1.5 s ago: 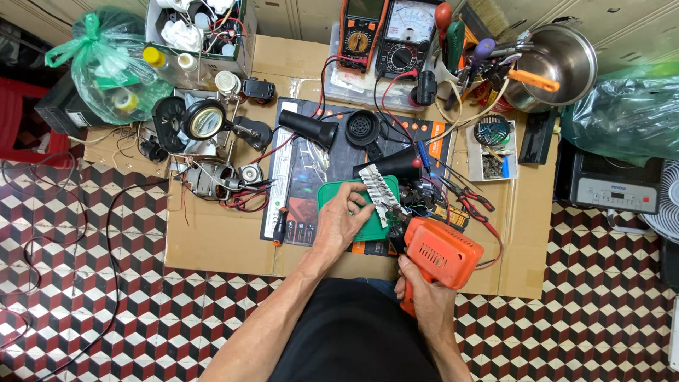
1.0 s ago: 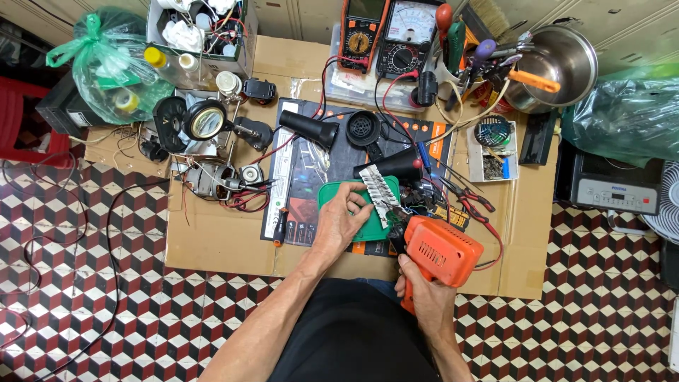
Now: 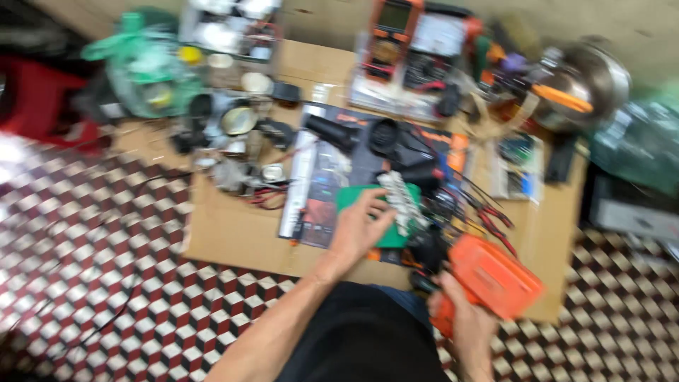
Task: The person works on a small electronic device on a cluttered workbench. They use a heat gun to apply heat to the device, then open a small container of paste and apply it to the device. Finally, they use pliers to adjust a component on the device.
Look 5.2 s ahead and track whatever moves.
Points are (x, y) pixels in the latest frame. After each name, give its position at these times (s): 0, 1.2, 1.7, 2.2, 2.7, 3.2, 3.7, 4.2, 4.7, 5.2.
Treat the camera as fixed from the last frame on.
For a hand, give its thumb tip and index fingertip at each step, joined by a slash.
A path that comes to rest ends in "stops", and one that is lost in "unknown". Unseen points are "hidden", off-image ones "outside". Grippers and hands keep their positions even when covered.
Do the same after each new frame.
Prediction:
orange soldering gun: (491, 278) hidden (453, 275) (486, 298) (590, 340) (636, 339) (657, 329) (662, 320) (649, 317) (651, 316)
round black perforated grille: (517, 150) (517, 150) (517, 150) (517, 150) (517, 150) (512, 162) (516, 157) (538, 239) stops
left hand: (393, 214)/(383, 192) (320, 243)/(327, 247) (321, 268)/(325, 277) (341, 273)/(340, 268) (515, 246)/(509, 227) (524, 175)/(519, 142) (543, 175)/(535, 144) (562, 252)/(564, 224) (535, 171)/(505, 163) (543, 177)/(516, 161)

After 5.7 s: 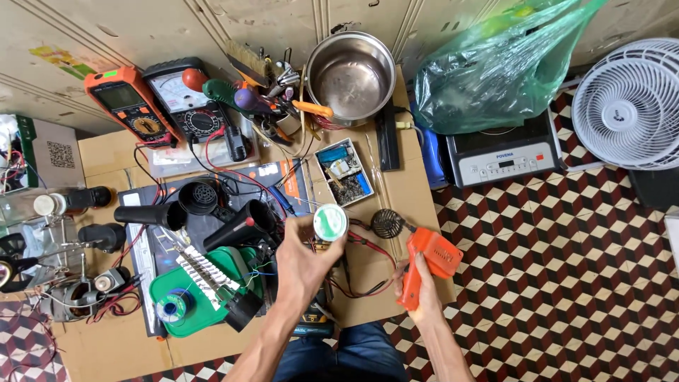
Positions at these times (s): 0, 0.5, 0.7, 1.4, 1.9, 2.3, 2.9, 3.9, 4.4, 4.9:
orange soldering gun: (433, 255) (439, 255) (433, 256) (358, 377) stops
small round tin of flux paste: (330, 225) (348, 269) (355, 269) (354, 269) (335, 275) (320, 269) (335, 299) (342, 265) (347, 249) (356, 254)
green and white tin lid: (330, 222) (349, 266) (356, 266) (363, 270) (343, 278) (328, 271) (341, 302) (348, 269) (353, 252) (362, 258)
left hand: (342, 237)/(309, 220) (356, 285)/(331, 260) (362, 286)/(338, 258) (352, 295)/(345, 250) (318, 264)/(356, 262) (306, 254)/(339, 253) (325, 267)/(355, 275) (330, 243)/(356, 243) (335, 235)/(362, 238) (345, 231)/(373, 240)
right hand: (421, 254)/(403, 266) (423, 247)/(404, 249) (407, 257)/(409, 253) (348, 288)/(370, 244) (324, 297)/(342, 260) (310, 291)/(322, 256) (342, 322)/(320, 284) (340, 290)/(340, 252) (341, 278)/(355, 237) (365, 282)/(357, 244)

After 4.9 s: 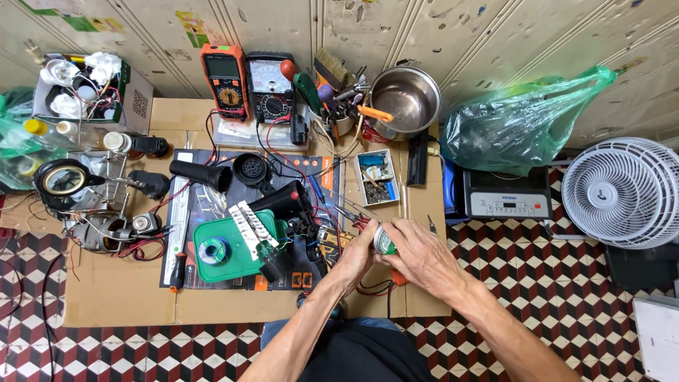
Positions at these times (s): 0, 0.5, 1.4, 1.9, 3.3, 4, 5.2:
orange soldering gun: (399, 277) (399, 277) (399, 277) (399, 277) (424, 260) (451, 276) (78, 339)
small round tin of flux paste: (379, 240) (373, 234) (376, 235) (383, 227) (320, 216) (243, 254) (166, 246)
green and white tin lid: (385, 242) (380, 235) (384, 238) (392, 228) (389, 241) stops
left hand: (371, 222)/(391, 236) (360, 221)/(382, 230) (368, 217)/(389, 234) (369, 217)/(389, 225) (299, 204)/(319, 196) (262, 271)/(246, 230) (185, 263)/(163, 226)
right hand: (385, 262)/(386, 225) (368, 249)/(382, 222) (379, 256)/(383, 219) (380, 245)/(393, 215) (401, 276)/(403, 279) (434, 279)/(440, 275) (203, 325)/(212, 325)

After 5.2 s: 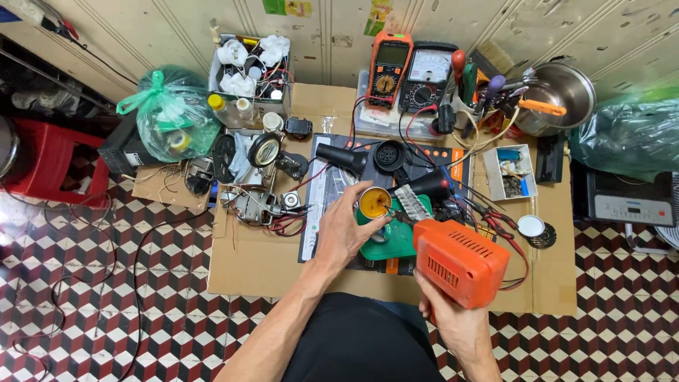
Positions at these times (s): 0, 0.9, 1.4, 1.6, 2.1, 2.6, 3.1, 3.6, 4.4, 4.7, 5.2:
orange soldering gun: (459, 260) (456, 259) (470, 270) (481, 275) (490, 285) (479, 281) (475, 282) (463, 276) (459, 272) stops
small round tin of flux paste: (375, 203) (374, 207) (351, 204) (352, 201) (364, 212) (358, 212) stops
left hand: (388, 221)/(367, 184) (387, 226)/(368, 189) (364, 219)/(346, 188) (360, 218)/(348, 184) (364, 228)/(362, 191) (391, 233)/(385, 223) (392, 226)/(386, 229) stops
right hand: (420, 278)/(422, 280) (415, 273)/(415, 276) (425, 279)/(424, 281) (437, 283)/(433, 285) (451, 288)/(446, 288) (444, 284)/(437, 285) (442, 282)/(436, 285) (433, 279)/(428, 286) (430, 273)/(425, 280) stops

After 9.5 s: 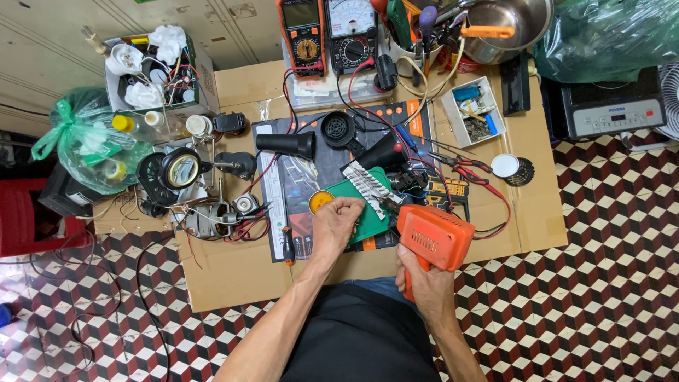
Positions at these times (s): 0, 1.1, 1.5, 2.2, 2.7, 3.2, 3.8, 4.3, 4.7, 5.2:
left hand: (362, 203)/(362, 207) (363, 202)/(364, 205) (364, 200)/(365, 204) (362, 201)/(363, 205) (351, 213)/(351, 212) stops
right hand: (402, 246)/(400, 258) (402, 245)/(400, 257) (401, 246)/(398, 258) (403, 246)/(399, 256) (404, 248)/(401, 258) (395, 243)/(393, 251) (393, 244)/(391, 245) (391, 244)/(392, 242) (394, 250)/(394, 248) (400, 248)/(396, 253)

